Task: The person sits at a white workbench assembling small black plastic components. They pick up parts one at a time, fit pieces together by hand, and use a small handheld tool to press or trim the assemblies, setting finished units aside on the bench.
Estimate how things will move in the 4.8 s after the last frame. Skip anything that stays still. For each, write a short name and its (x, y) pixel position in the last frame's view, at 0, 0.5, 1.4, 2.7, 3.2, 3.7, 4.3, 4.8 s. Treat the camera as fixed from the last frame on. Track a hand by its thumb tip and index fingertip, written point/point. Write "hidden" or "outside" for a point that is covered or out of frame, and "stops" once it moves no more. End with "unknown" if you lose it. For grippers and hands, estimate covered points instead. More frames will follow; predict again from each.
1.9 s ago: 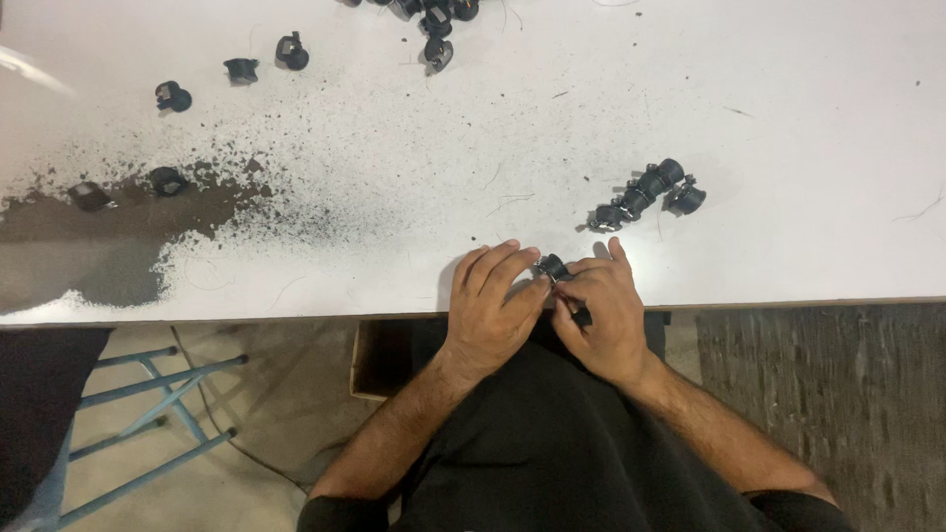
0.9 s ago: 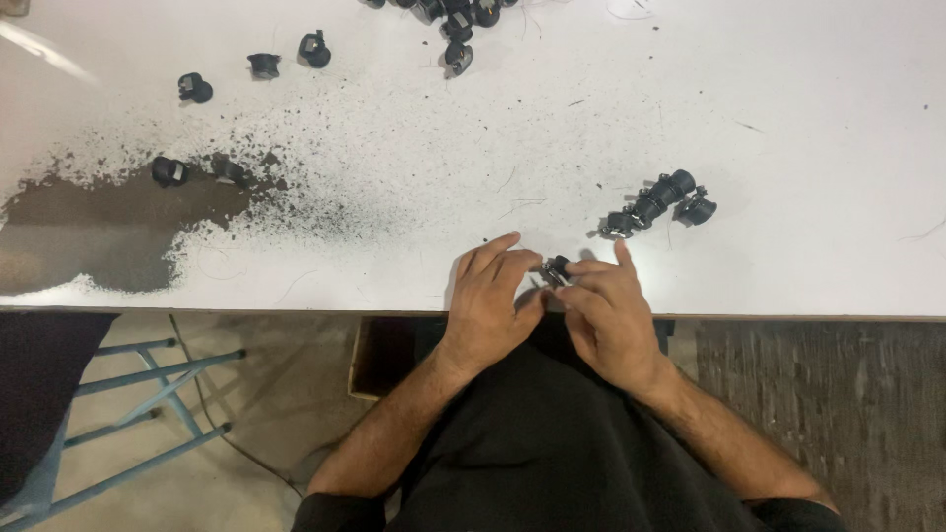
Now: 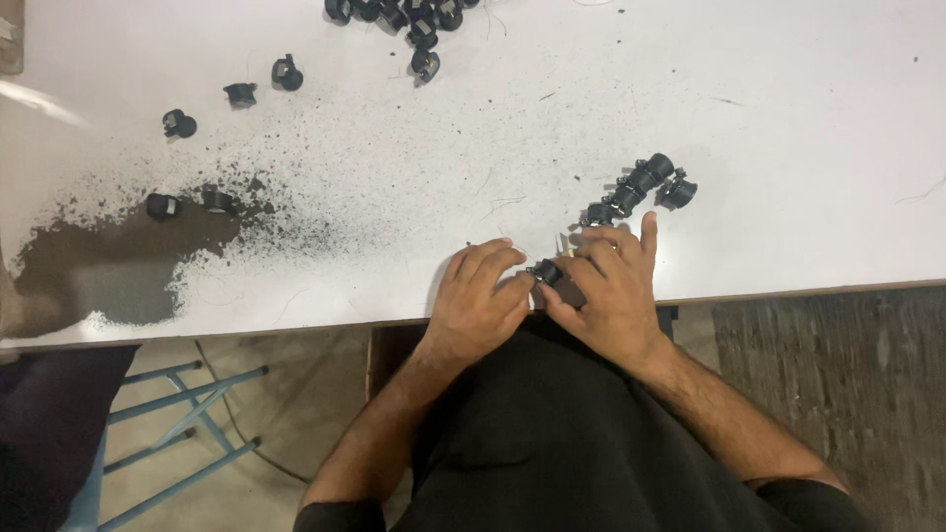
small handheld cutter: (572, 247) (574, 248) (605, 267) (555, 262) (597, 244) (609, 243) (570, 248) (604, 241)
black plastic bobbin: (547, 272) (547, 273) (574, 243) (818, 102) stops
black plastic bobbin: (219, 202) (219, 202) (219, 202) (219, 202) (388, 223) (501, 237) (539, 277) (539, 267)
black plastic bobbin: (179, 124) (179, 124) (179, 124) (248, 72) (379, 119) (525, 171) stops
left hand: (527, 289)/(528, 278) (526, 279)/(517, 280) (538, 263)/(533, 265) (285, 46)/(259, 14) (517, 196)/(528, 187) (509, 253)/(479, 233) (533, 292)/(541, 259) (534, 290)/(533, 282)
right hand: (547, 292)/(559, 263) (557, 292)/(564, 264) (594, 266)/(608, 247) (560, 270)/(555, 267) (601, 254)/(595, 250) (613, 261)/(624, 244) (553, 297)/(560, 269) (585, 268)/(589, 255)

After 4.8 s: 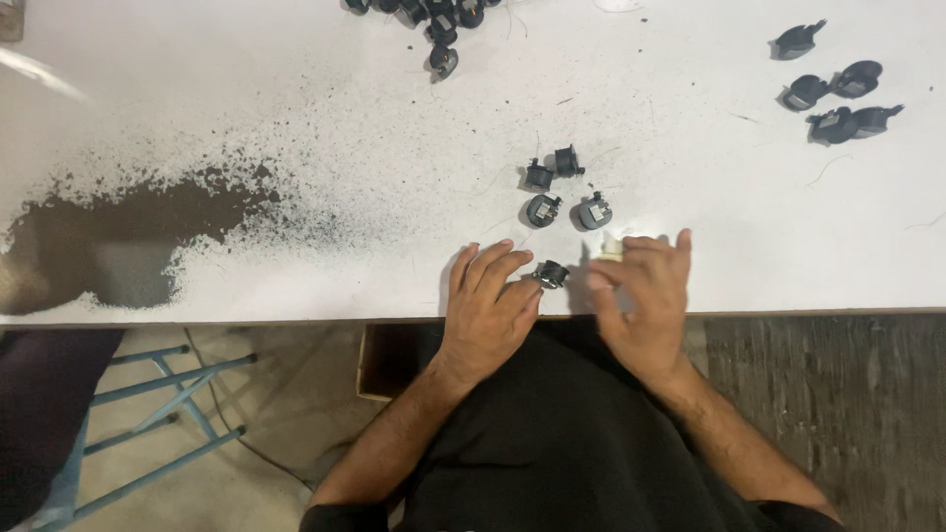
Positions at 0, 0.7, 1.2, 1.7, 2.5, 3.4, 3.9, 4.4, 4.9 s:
small handheld cutter: (610, 250) (574, 311) (572, 317) (568, 314) (573, 263) (584, 277) (578, 322) (650, 281) (591, 256)
black plastic bobbin: (551, 275) (546, 272) (545, 273) (541, 275) (552, 278) (554, 278) (556, 281) (639, 238) (693, 202)
black plastic bobbin: (594, 213) (594, 213) (594, 213) (594, 213) (594, 213) (594, 213) (594, 213) (593, 212) (550, 271)
left hand: (536, 295)/(537, 287) (536, 298)/(533, 294) (531, 298)/(531, 290) (527, 298)/(530, 288) (529, 288)/(525, 283) (534, 288)/(522, 285) (541, 295)/(531, 289) (598, 262)/(569, 233) (564, 273)/(544, 262)
right hand: (589, 276)/(594, 263) (562, 307)/(565, 298) (560, 312)/(564, 303) (556, 309)/(559, 306) (546, 304)/(561, 280) (569, 297)/(573, 287) (563, 316)/(568, 306) (639, 265)/(643, 253) (566, 309)/(578, 269)

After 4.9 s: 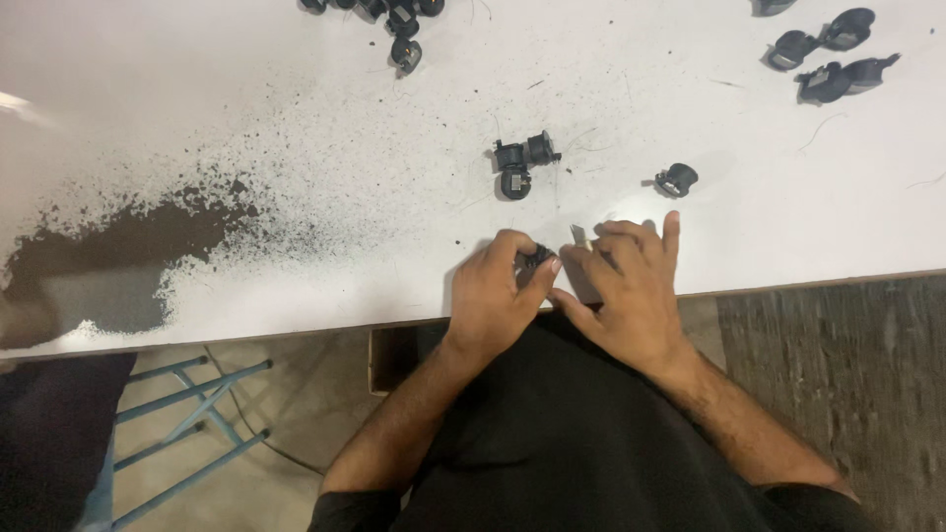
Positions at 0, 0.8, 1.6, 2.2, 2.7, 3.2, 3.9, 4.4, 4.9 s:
small handheld cutter: (582, 241) (579, 247) (589, 297) (580, 301) (579, 302) (579, 304) (577, 304) (556, 282) (565, 234)
left hand: (555, 262)/(534, 251) (510, 301)/(506, 284) (540, 279)/(534, 274) (550, 283)/(544, 282) (545, 282)/(541, 279) (545, 276)/(539, 273) (537, 282)/(540, 270) (521, 276)/(518, 267) (521, 270)/(518, 260)
right hand: (561, 297)/(570, 255) (552, 285)/(578, 265) (576, 298)/(579, 283) (566, 295)/(570, 288) (565, 296)/(570, 289) (564, 298)/(567, 289) (567, 295)/(568, 290) (562, 304)/(554, 295) (549, 281)/(556, 254)

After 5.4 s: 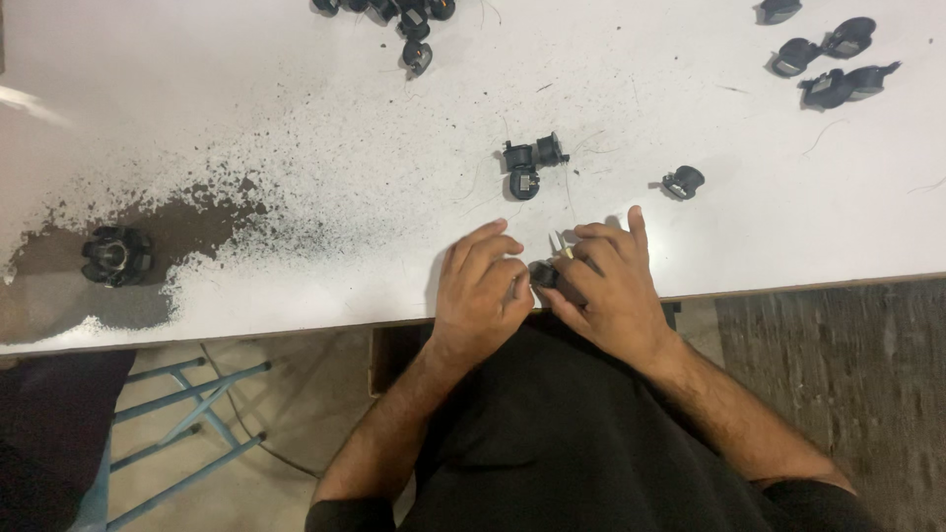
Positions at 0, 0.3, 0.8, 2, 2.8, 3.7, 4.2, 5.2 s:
small handheld cutter: (566, 245) (565, 248) (567, 251) (580, 300) (636, 240) (593, 230) (609, 231) (605, 278)
black plastic bobbin: (542, 273) (541, 275) (547, 274) (558, 273) (622, 213) (658, 175) stops
black plastic bobbin: (517, 157) (517, 157) (517, 157) (517, 157) (532, 181) (575, 275) (580, 250) (577, 251)
left hand: (522, 276)/(521, 272) (516, 277)/(513, 275) (526, 291)/(526, 288) (542, 282)/(533, 280) (564, 201)/(530, 164) (568, 280)/(581, 243) (582, 314)/(552, 282) (575, 276)/(561, 254)
right hand: (547, 296)/(556, 269) (547, 298)/(556, 273) (545, 296)/(559, 268) (572, 303)/(582, 291) (621, 233)/(627, 224) (587, 288)/(590, 248) (589, 270)/(604, 251) (598, 285)/(612, 267)

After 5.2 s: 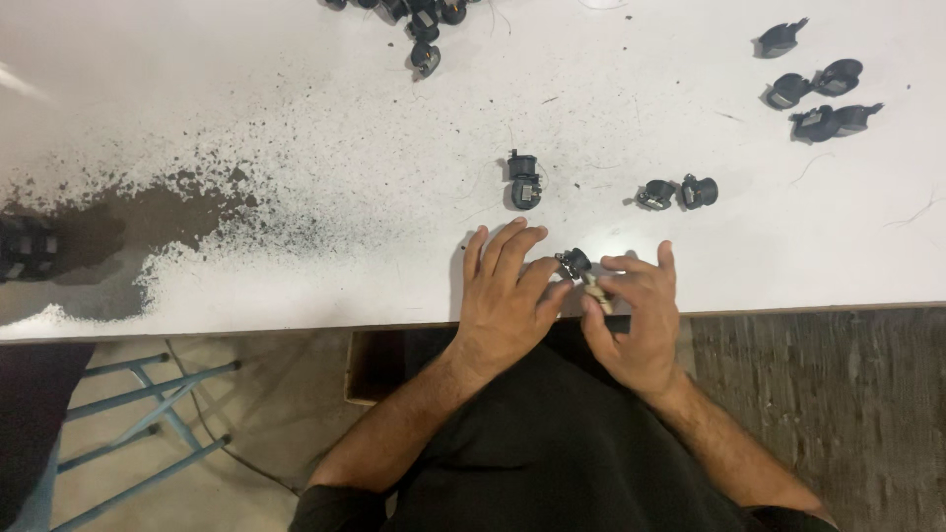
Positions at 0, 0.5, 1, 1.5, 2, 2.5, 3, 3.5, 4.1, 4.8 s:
small handheld cutter: (596, 291) (587, 307) (586, 309) (588, 312) (609, 252) (587, 249) (591, 246) (603, 303) (653, 231) (581, 252)
black plastic bobbin: (573, 263) (569, 266) (568, 266) (570, 269) (570, 265) (568, 269) (570, 269) (585, 271) (645, 209) (654, 219)
black plastic bobbin: (525, 192) (525, 192) (525, 192) (525, 192) (525, 192) (525, 192) (525, 192) (525, 192) (526, 191) (567, 273)
left hand: (566, 288)/(554, 265) (556, 289)/(553, 283) (550, 285)/(549, 273) (553, 284)/(555, 271) (547, 285)/(541, 252) (549, 289)/(553, 273) (541, 278)/(535, 271) (571, 286)/(558, 279) (544, 218)/(506, 196) (542, 297)/(554, 257)
right hand: (588, 298)/(604, 281) (573, 300)/(580, 289) (570, 300)/(578, 293) (575, 303)/(578, 294) (598, 281)/(598, 270) (563, 290)/(578, 263) (568, 293)/(583, 264) (590, 296)/(596, 286) (655, 246)/(654, 239) (560, 292)/(576, 263)

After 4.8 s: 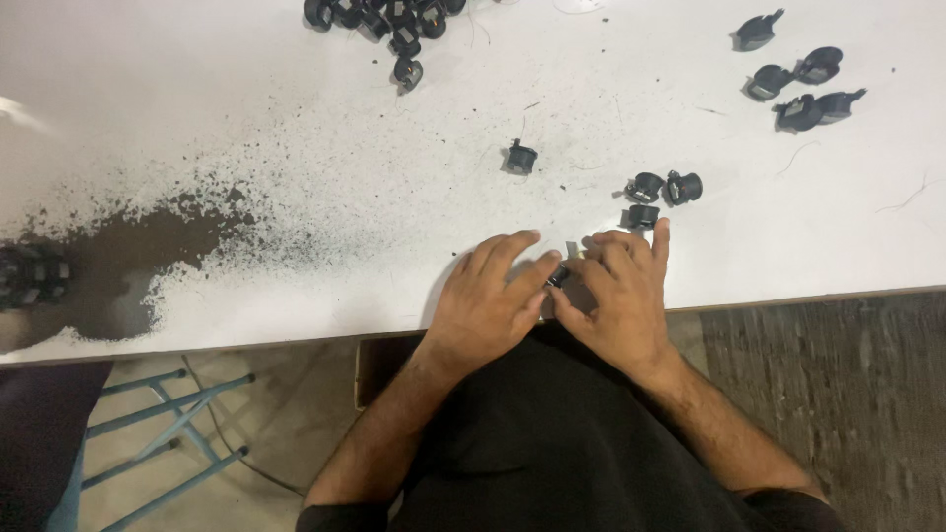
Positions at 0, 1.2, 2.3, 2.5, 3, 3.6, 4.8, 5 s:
small handheld cutter: (575, 253) (579, 309) (576, 318) (577, 311) (583, 248) (573, 261) (570, 306) (577, 306)
left hand: (538, 299)/(546, 259) (539, 291)/(538, 287) (539, 291)/(541, 279) (536, 288)/(540, 275) (543, 282)/(543, 269) (524, 299)/(529, 292) (540, 290)/(530, 287) (545, 289)/(536, 292)
right hand: (556, 294)/(571, 264) (566, 303)/(572, 295) (562, 307)/(567, 304) (567, 306)/(566, 297) (563, 287)/(570, 260) (552, 302)/(564, 279) (564, 307)/(572, 293) (564, 305)/(570, 290)

